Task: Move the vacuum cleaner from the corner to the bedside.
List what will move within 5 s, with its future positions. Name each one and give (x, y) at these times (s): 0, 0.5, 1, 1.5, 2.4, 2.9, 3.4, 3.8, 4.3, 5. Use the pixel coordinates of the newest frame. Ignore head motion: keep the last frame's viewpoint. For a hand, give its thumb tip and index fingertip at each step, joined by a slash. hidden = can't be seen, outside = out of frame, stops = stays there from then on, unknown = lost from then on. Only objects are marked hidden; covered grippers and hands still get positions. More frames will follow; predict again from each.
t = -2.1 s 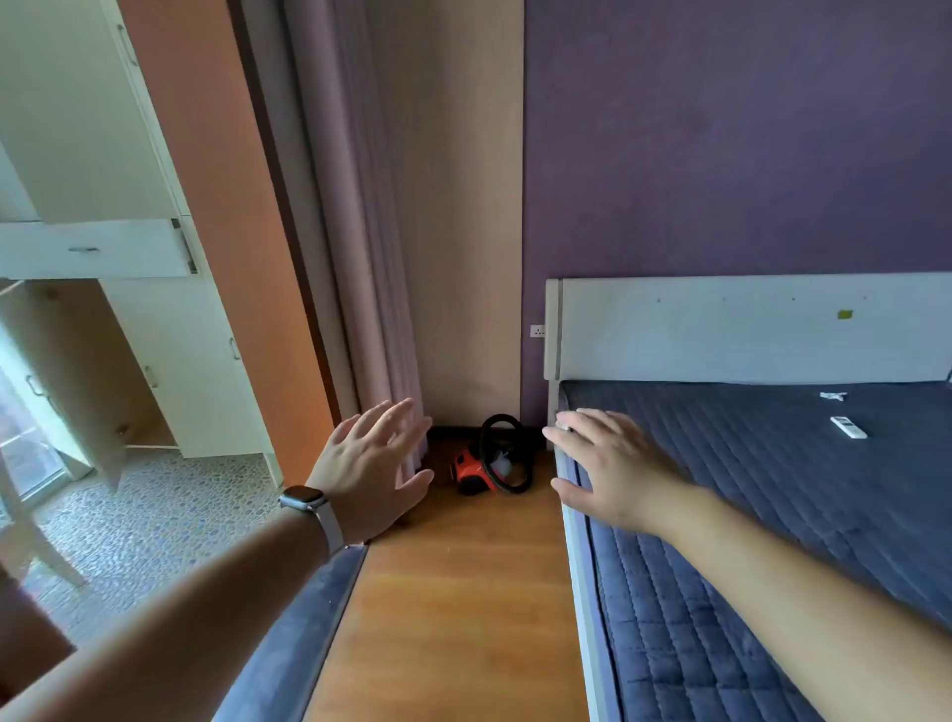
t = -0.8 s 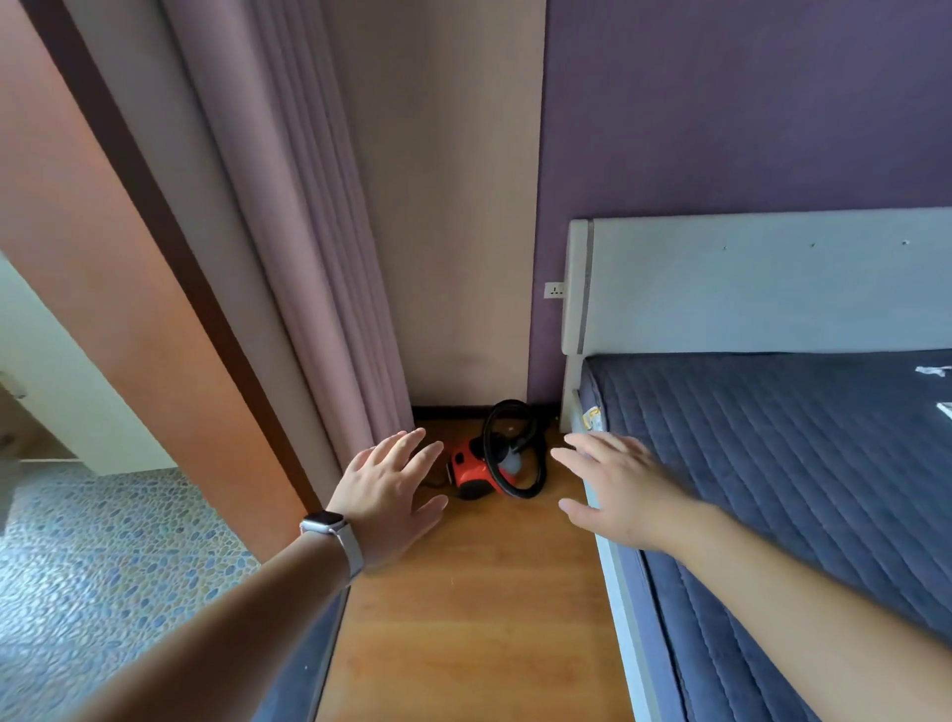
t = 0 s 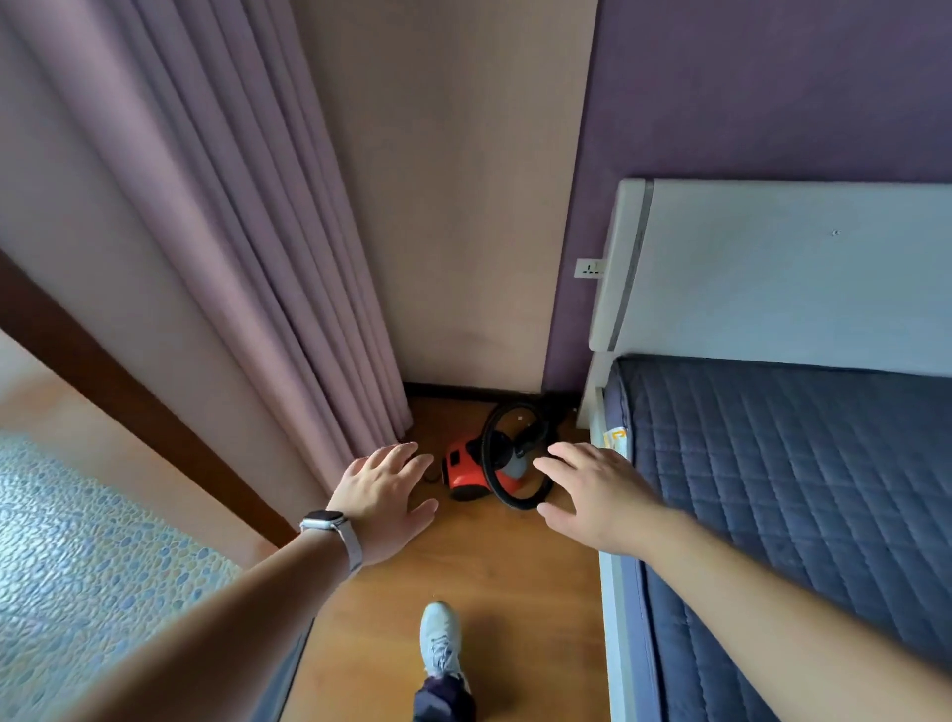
red vacuum cleaner with black hose: (480, 464) (480, 464) (480, 464) (480, 464) (483, 461) (487, 458) (486, 462) (475, 444) (464, 392) (510, 312)
left hand: (437, 496)/(431, 447) (424, 394)/(424, 374) (457, 404)/(453, 396) (473, 454)/(468, 444) (487, 452)/(479, 436) (493, 442)/(488, 441) (498, 444)/(486, 449) (490, 417)/(477, 426) (482, 345)/(472, 355) (546, 242)/(527, 250)
right hand: (539, 499)/(537, 457) (494, 390)/(502, 372) (500, 410)/(503, 400) (490, 470)/(493, 461) (502, 476)/(507, 473) (515, 442)/(517, 440) (511, 436)/(516, 430) (508, 405)/(514, 401) (516, 350)/(521, 338) (581, 232)/(593, 233)

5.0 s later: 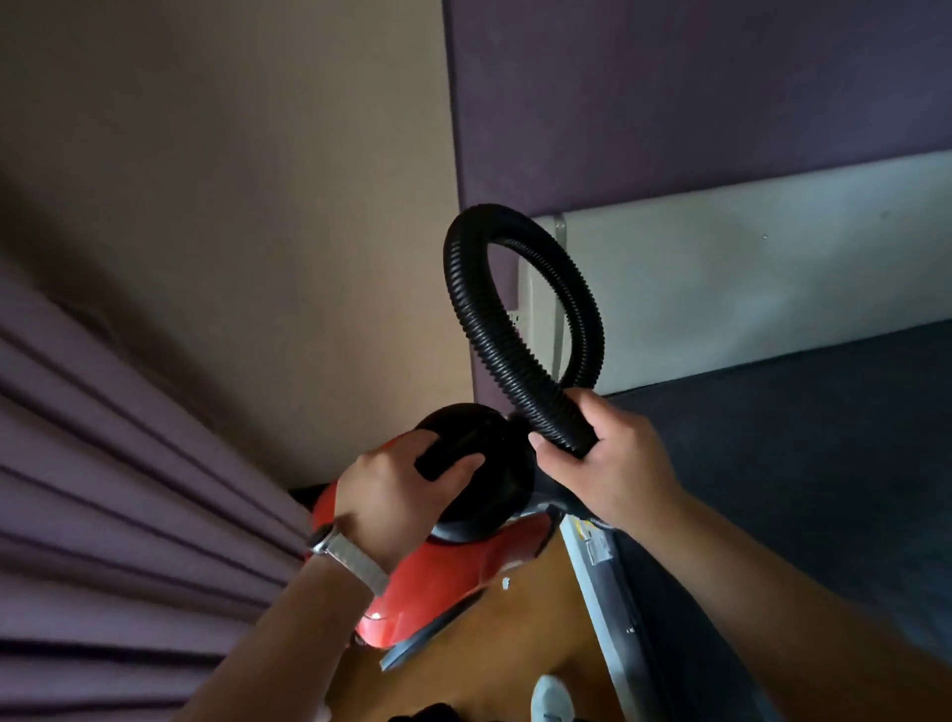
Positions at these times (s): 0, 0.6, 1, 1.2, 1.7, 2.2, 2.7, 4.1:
red vacuum cleaner with black hose: (439, 521) (394, 598) outside outside hidden hidden hidden hidden
left hand: (477, 454)/(443, 452) (493, 545)/(470, 526) outside outside unknown
right hand: (537, 436)/(551, 419) (542, 568)/(587, 527) outside outside unknown

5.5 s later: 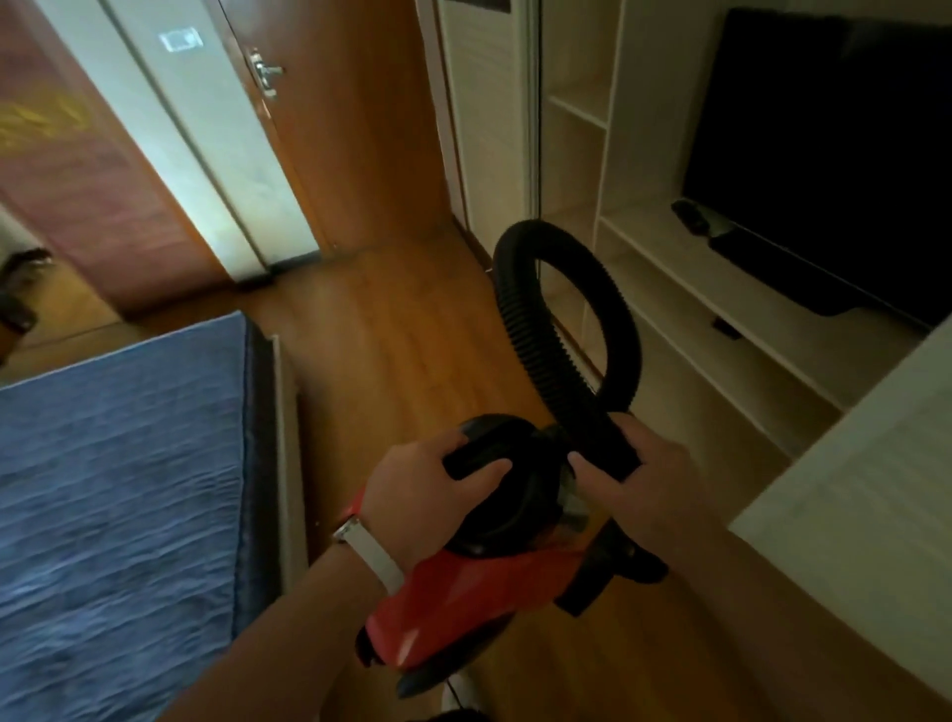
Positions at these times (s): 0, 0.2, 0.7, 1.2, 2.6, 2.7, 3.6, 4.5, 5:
red vacuum cleaner with black hose: (469, 543) (439, 467) (360, 306) (383, 240) (296, 147) (296, 145) (252, 123) (145, 137) (94, 129)
left hand: (503, 456)/(478, 470) (458, 397)/(444, 400) (390, 270)/(379, 285) (399, 209)/(389, 221) (303, 125)/(299, 142) (300, 123)/(297, 141) (245, 112)/(242, 119) (136, 130)/(134, 137) (78, 124)/(76, 130)
right hand: (568, 459)/(580, 448) (512, 386)/(515, 367) (423, 255)/(418, 236) (422, 196)/(425, 194) (323, 125)/(324, 119) (318, 123)/(322, 123) (254, 105)/(253, 102) (142, 122)/(140, 122) (86, 120)/(80, 118)

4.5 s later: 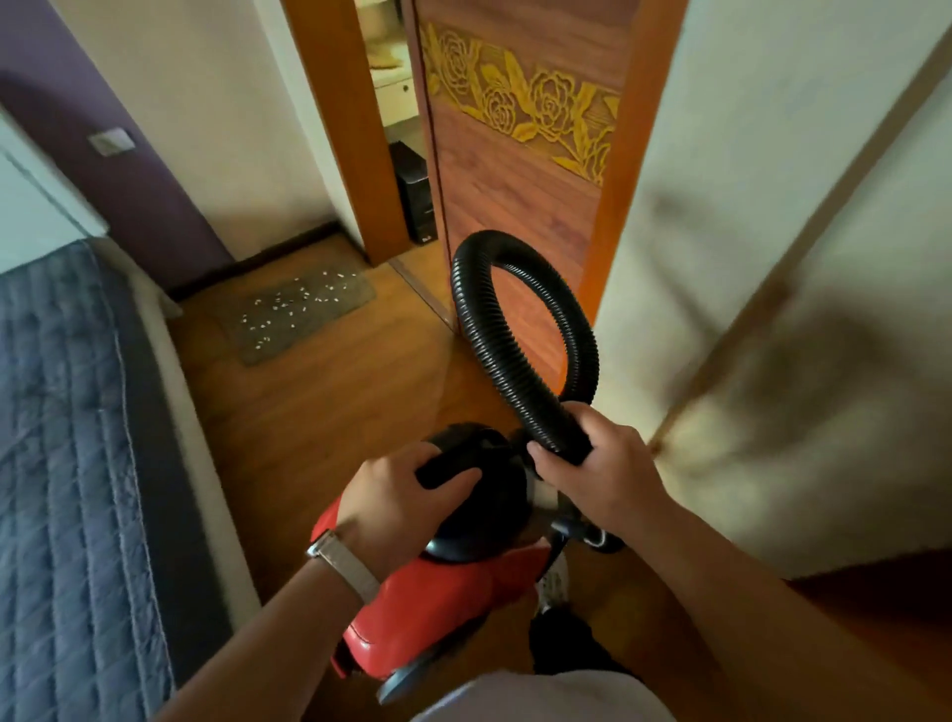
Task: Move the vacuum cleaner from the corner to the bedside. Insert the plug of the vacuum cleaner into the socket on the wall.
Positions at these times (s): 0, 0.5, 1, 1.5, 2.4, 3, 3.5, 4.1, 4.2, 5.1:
red vacuum cleaner with black hose: (439, 551) (415, 351) (334, 299) (212, 250) (143, 195) (110, 216) (141, 237) (208, 297) (214, 307) (249, 363)
left hand: (474, 471)/(452, 478) (413, 295)/(397, 306) (329, 252)/(318, 269) (218, 204)/(208, 220) (139, 178)/(134, 196) (118, 205)/(110, 218) (154, 226)/(149, 238) (217, 287)/(212, 298) (221, 297)/(217, 307) (240, 360)/(238, 364)
right hand: (532, 452)/(539, 429) (466, 277)/(464, 260) (362, 220)/(360, 205) (251, 183)/(246, 169) (163, 148)/(160, 139) (145, 167)/(142, 160) (188, 189)/(190, 185) (235, 257)/(244, 252) (233, 269)/(243, 266) (239, 345)/(227, 338)

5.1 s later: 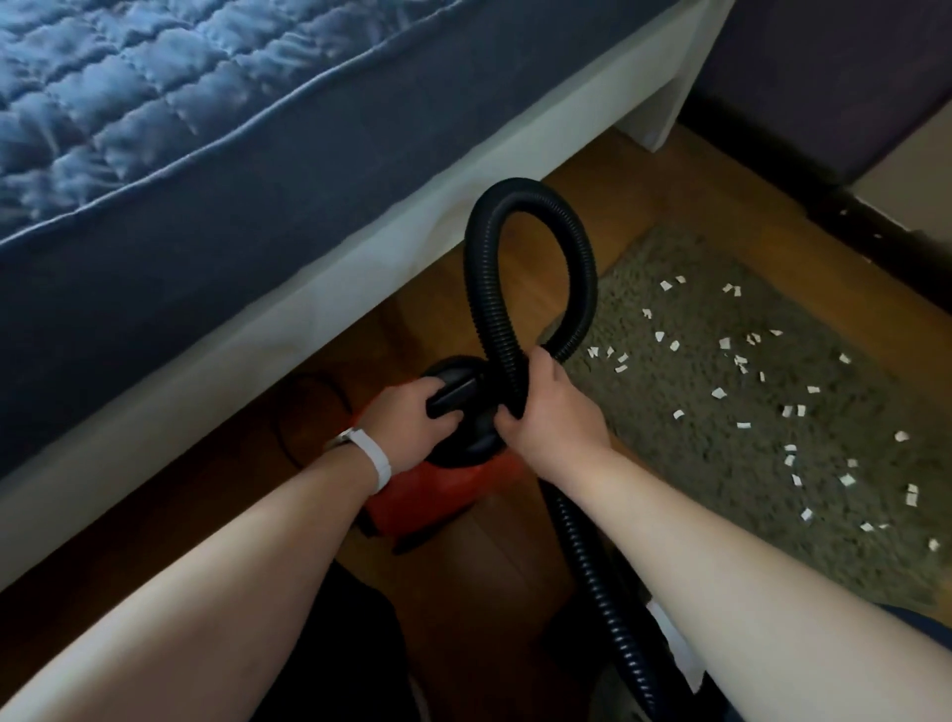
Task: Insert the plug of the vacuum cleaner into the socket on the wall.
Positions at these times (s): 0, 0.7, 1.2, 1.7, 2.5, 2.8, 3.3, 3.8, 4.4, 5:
red vacuum cleaner with black hose: (443, 454) (410, 468) (380, 489) (393, 478) (410, 463) (412, 462) (425, 475) (441, 479) (429, 475) (430, 468)
black power plug with cord: hidden hidden hidden (249, 578) (272, 565) (258, 574) (305, 622) (328, 611) (346, 616) (345, 615)
left hand: (459, 412)/(454, 404) (417, 406)/(417, 389) (331, 443)/(334, 425) (325, 472)/(331, 457) (350, 475)/(355, 473) (329, 487)/(323, 494) (316, 524)/(305, 544) (244, 420)/(250, 426) (302, 544)/(295, 555) (348, 518)/(329, 494)
right hand: (498, 401)/(521, 348) (408, 336)/(447, 269) (379, 454)/(351, 441) (385, 474)/(366, 431) (419, 459)/(448, 437) (418, 459)/(450, 437) (426, 465)/(455, 440) (440, 472)/(469, 444) (427, 464)/(452, 440) (437, 454)/(467, 444)

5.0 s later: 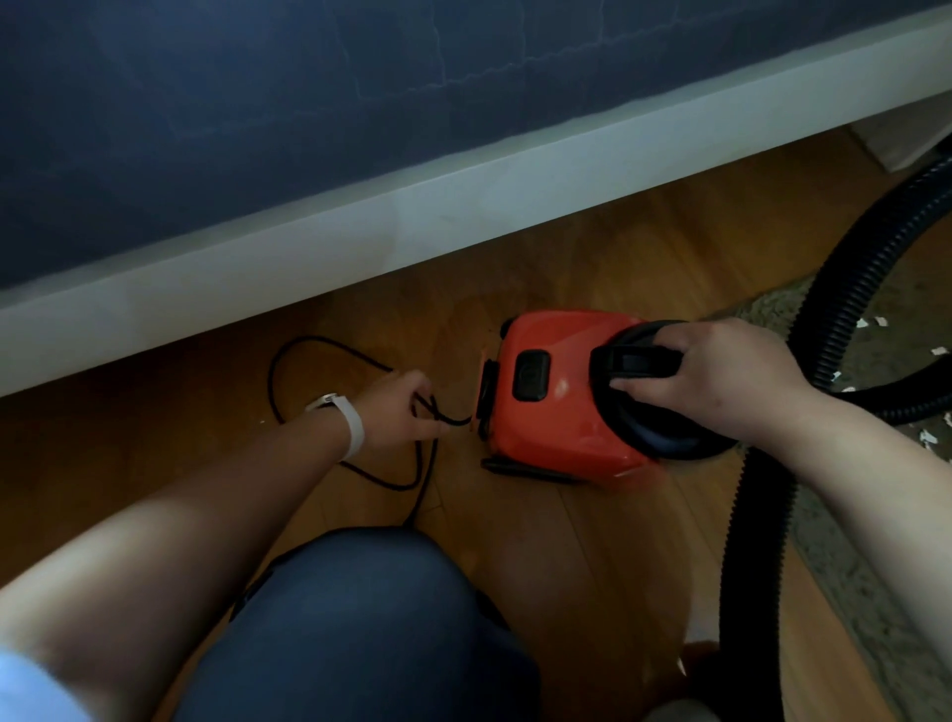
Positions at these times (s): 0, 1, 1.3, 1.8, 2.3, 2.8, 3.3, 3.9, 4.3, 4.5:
red vacuum cleaner with black hose: (595, 395) (601, 392) (602, 397) (600, 394) (596, 389) (587, 388) (577, 389) stops
black power plug with cord: (409, 521) (412, 524) (416, 519) (408, 515) (409, 502) (407, 499) (406, 504) (427, 494) (502, 281) (618, 151)
left hand: (448, 425)/(431, 396) (416, 341)/(415, 371) (442, 332)/(453, 343) (410, 408)/(406, 423) (378, 284)/(394, 297) (422, 370)/(421, 354) (397, 497)/(396, 497) (409, 511)/(430, 480) (502, 294)/(515, 282) (615, 184)/(617, 185)
right hand: (611, 382)/(651, 383) (629, 380)/(658, 377) (625, 380)/(652, 378) (618, 375)/(639, 373) (608, 369)/(633, 371) (594, 376)/(616, 364) (549, 363)/(554, 336) (549, 359)/(551, 347) (548, 327)/(550, 306) (563, 284)/(559, 271)

